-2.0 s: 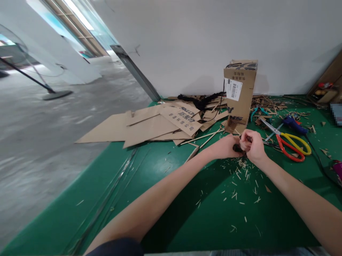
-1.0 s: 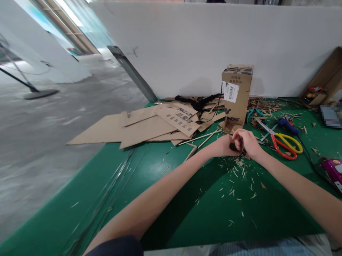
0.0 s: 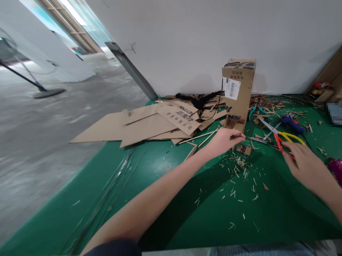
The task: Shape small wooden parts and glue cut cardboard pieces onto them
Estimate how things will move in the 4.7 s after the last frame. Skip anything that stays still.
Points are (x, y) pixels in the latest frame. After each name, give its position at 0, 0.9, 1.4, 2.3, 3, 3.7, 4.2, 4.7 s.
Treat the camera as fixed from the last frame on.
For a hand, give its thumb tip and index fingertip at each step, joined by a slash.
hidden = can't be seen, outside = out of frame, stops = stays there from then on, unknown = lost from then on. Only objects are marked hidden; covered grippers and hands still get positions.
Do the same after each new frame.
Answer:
small cardboard rectangle with hole: (245, 149) (245, 149) (245, 149) (237, 126) (244, 135) (245, 137) stops
thin metal awl tool: (262, 142) (263, 140) (263, 139) (254, 131) (249, 137) (251, 139) (249, 136) (251, 140)
left hand: (244, 139)/(244, 142) (243, 142)/(242, 145) (250, 146)/(248, 124) (240, 128)/(244, 131) (247, 139)/(249, 131) (247, 143)/(248, 131) (245, 138)/(249, 129) (245, 141)/(249, 131)
right hand: (285, 157)/(281, 147) (247, 146)/(240, 141) (264, 137)/(265, 137) (258, 138)/(261, 137) (255, 145)/(249, 139) (255, 139)/(254, 141) (254, 143)/(248, 138) (252, 140)/(250, 142)

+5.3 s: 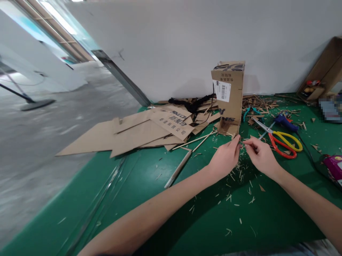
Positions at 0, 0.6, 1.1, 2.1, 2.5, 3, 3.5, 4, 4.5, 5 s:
small cardboard rectangle with hole: (239, 142) (238, 145) (238, 144) (240, 146) (241, 147) (241, 147) (243, 147) (240, 140) (250, 170) (250, 170)
thin metal awl tool: (244, 144) (245, 143) (250, 150) (249, 150) (249, 150) (250, 151) (250, 151) (248, 140) (245, 156) (246, 156)
left hand: (239, 145)/(241, 135) (239, 147)/(243, 145) (239, 145)/(242, 141) (239, 150)/(243, 146) (239, 151)/(242, 148) (240, 151)/(244, 149) (240, 152)/(244, 150) (239, 139)/(241, 132) (245, 147)/(247, 137) (250, 182)/(249, 145)
right hand: (246, 146)/(243, 147) (244, 147)/(241, 143) (250, 143)/(241, 137) (251, 141)/(244, 148) (250, 143)/(245, 150) (252, 141)/(247, 153) (252, 142)/(246, 153) (252, 138)/(249, 138) (245, 145)/(244, 140) (248, 145)/(248, 141)

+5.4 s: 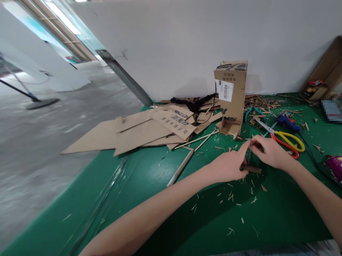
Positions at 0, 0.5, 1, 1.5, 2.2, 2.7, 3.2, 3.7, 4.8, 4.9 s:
small cardboard rectangle with hole: (253, 169) (240, 144) (240, 147) (241, 150) (242, 149) (242, 147) (243, 145) (248, 143) stops
short wooden stick: hidden hidden hidden hidden hidden hidden (225, 124) (238, 135) (237, 138) (238, 139)
thin metal awl tool: (250, 154) (246, 132) hidden hidden hidden hidden hidden hidden hidden hidden
left hand: (248, 173)/(252, 141) (244, 147)/(242, 132) (240, 146)/(242, 149) (234, 146)/(235, 149) (240, 146)/(241, 149) (242, 146)/(238, 149) (232, 128)/(232, 134) (243, 141)/(241, 141) (244, 144)/(236, 149) (245, 146)/(236, 151)
right hand: (251, 147)/(253, 148) (251, 149)/(250, 151) (245, 156)/(242, 153) (246, 157)/(238, 154) (245, 159)/(236, 155) (244, 160)/(237, 156) (247, 151)/(239, 147) (251, 139)/(249, 137) (248, 146)/(246, 143) (249, 145)/(247, 143)

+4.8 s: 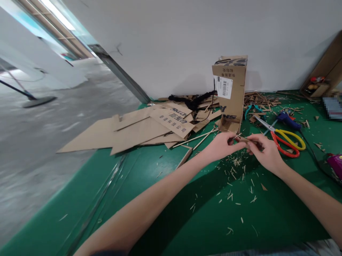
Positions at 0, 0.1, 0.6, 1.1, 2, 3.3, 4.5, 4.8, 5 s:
small cardboard rectangle with hole: (244, 141) (246, 142) (248, 144) (250, 141) (262, 132) (258, 137) (250, 162) (238, 244) (241, 145)
short wooden stick: (237, 137) (238, 137) (235, 139) (239, 152) (249, 184) (247, 231) (236, 155) (220, 130) (222, 143)
left hand: (244, 143)/(236, 147) (245, 145)/(236, 149) (237, 141)/(227, 150) (235, 148)/(233, 151) (245, 189)/(244, 188) (272, 232)/(267, 242) (235, 158)/(230, 161) (219, 134)/(216, 136) (221, 144)/(218, 146)
right hand: (248, 144)/(246, 142) (248, 144)/(246, 142) (251, 143)/(249, 142) (254, 139)/(252, 139) (264, 130)/(263, 129) (259, 134)/(257, 133) (250, 157)/(246, 157) (236, 242)/(231, 242) (240, 150)/(236, 153)

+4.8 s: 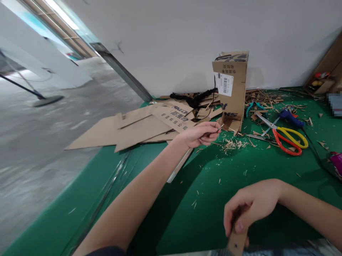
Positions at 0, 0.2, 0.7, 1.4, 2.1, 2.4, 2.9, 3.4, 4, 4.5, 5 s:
small cardboard rectangle with hole: (237, 240) (241, 142) (238, 146) (242, 144) (262, 129) (249, 164) stops
short wooden stick: (220, 127) (222, 140) (226, 143) (232, 146) (231, 121) (224, 114) (231, 122) (241, 129) hidden hidden hidden
left hand: (220, 131)/(216, 133) (221, 142)/(218, 144) (203, 209)/(199, 217) (236, 152)/(231, 158) (231, 122)/(229, 128) (225, 116)/(226, 121) (231, 124)/(227, 133) (242, 128)/(238, 139) (224, 147)/(221, 149) (227, 150)/(222, 152) (231, 147)/(226, 148)
right hand: (235, 238)/(230, 238) (240, 148)/(237, 151) (241, 144)/(238, 144) (243, 141)/(241, 140) (264, 126)/(260, 126) (248, 157)/(246, 161) (242, 150)/(233, 132) (240, 146)/(240, 147) (263, 112)/(262, 113) (260, 113)/(256, 113) (268, 107)/(265, 110)

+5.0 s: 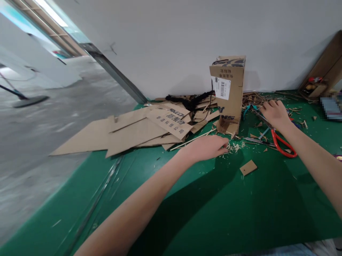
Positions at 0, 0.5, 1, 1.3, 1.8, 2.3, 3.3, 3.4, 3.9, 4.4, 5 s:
red and yellow scissors: (278, 139) (278, 139) (274, 132) (276, 134) (278, 126) (274, 129) (263, 140) stops
plain cardboard scrap: hidden (242, 124) (229, 126) (229, 124) (229, 107) (232, 107) (237, 110) (237, 110) (238, 111) (238, 113) (237, 114)
left hand: (229, 151)/(224, 153) (235, 132)/(235, 123) (230, 125)/(229, 126) (230, 121)/(229, 122) (233, 109)/(228, 100) (237, 108)/(229, 111) (242, 113)/(234, 117) (242, 113)/(234, 117) (243, 115)/(235, 118) (243, 116)/(236, 119) (242, 118)/(234, 122)
right hand: (265, 111)/(262, 114) (246, 119)/(244, 122) (276, 136)/(279, 136) (282, 141)/(284, 139) (277, 134)/(282, 126) unknown

